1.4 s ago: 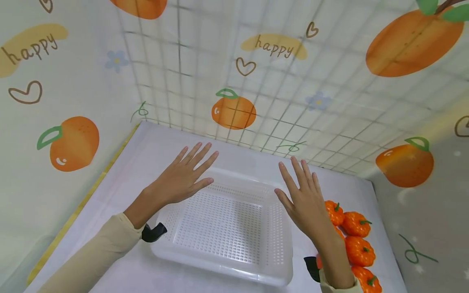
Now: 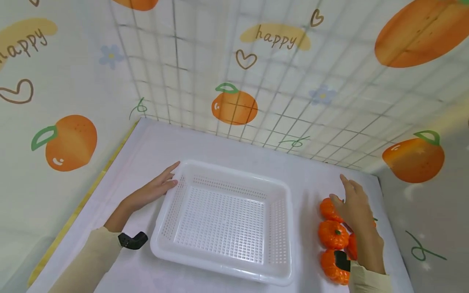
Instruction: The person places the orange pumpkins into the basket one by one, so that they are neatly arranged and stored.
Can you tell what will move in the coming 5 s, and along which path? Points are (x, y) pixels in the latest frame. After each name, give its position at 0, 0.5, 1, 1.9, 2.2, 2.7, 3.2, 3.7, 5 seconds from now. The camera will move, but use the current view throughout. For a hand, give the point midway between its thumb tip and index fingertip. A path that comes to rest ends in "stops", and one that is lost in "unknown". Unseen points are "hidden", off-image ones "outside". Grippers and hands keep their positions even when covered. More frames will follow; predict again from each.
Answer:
small orange pumpkin: (331, 210) (331, 210) (331, 208) (324, 184) (312, 172) (270, 163) (235, 164) (209, 177) (197, 194)
right hand: (347, 184) (341, 197) (342, 202) (334, 180) (322, 169) (280, 163) (247, 166) (221, 178) (210, 193)

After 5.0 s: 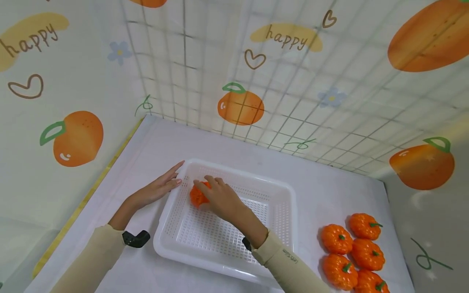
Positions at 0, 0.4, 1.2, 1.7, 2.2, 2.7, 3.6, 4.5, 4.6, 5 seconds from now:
small orange pumpkin: (364, 227) (364, 227) (364, 227) (364, 227) (364, 227) (362, 222) (357, 198) (325, 178) (321, 178) (305, 172)
right hand: (214, 193) (232, 181) (336, 181) (372, 201) (369, 212) (368, 216) (361, 194) (333, 177) (329, 176) (314, 170)

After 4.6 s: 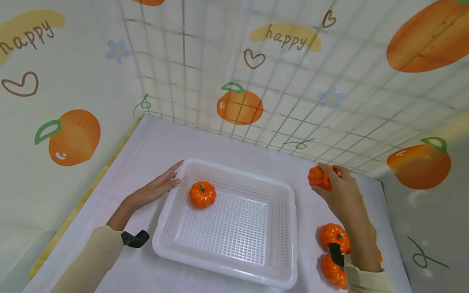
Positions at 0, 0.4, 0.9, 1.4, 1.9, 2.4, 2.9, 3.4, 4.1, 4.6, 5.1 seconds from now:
small orange pumpkin: (321, 177) (306, 172) (288, 170) (261, 177) (239, 188) (232, 196) (228, 200) stops
right hand: (328, 176) (313, 170) (295, 170) (269, 177) (250, 189) (242, 198) (238, 202) (236, 200) (246, 192) (290, 190) (332, 206)

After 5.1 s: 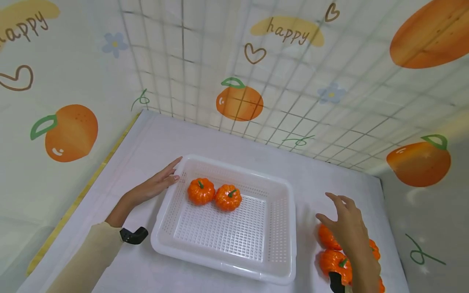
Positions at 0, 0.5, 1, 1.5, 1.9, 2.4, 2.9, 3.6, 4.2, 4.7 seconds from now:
small orange pumpkin: (330, 236) (330, 236) (332, 233) (332, 231) (331, 222) (324, 210) (310, 200) (280, 192) (263, 196) (259, 202)
right hand: (331, 204) (339, 218) (336, 224) (337, 221) (335, 213) (329, 202) (317, 193) (287, 191) (270, 195) (267, 200)

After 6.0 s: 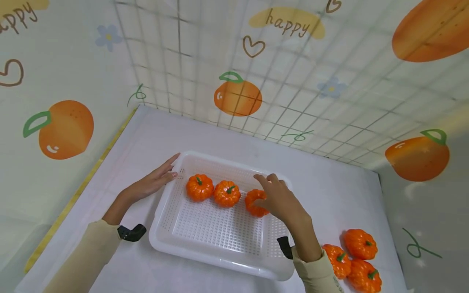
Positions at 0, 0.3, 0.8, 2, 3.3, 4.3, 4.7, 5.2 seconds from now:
small orange pumpkin: (360, 244) (360, 244) (360, 244) (359, 242) (331, 205) (251, 192) (218, 202) (198, 217)
right hand: (269, 188) (288, 184) (346, 205) (367, 233) (337, 199) (258, 194) (228, 205) (210, 220)

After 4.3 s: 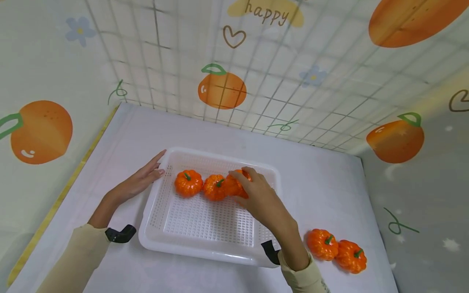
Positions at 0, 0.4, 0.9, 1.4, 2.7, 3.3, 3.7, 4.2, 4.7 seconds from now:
small orange pumpkin: (237, 184) (205, 196) (187, 212) (178, 214) stops
right hand: (246, 186) (216, 198) (200, 215) (192, 219) (246, 183) (319, 201) (336, 215) (329, 229) unknown

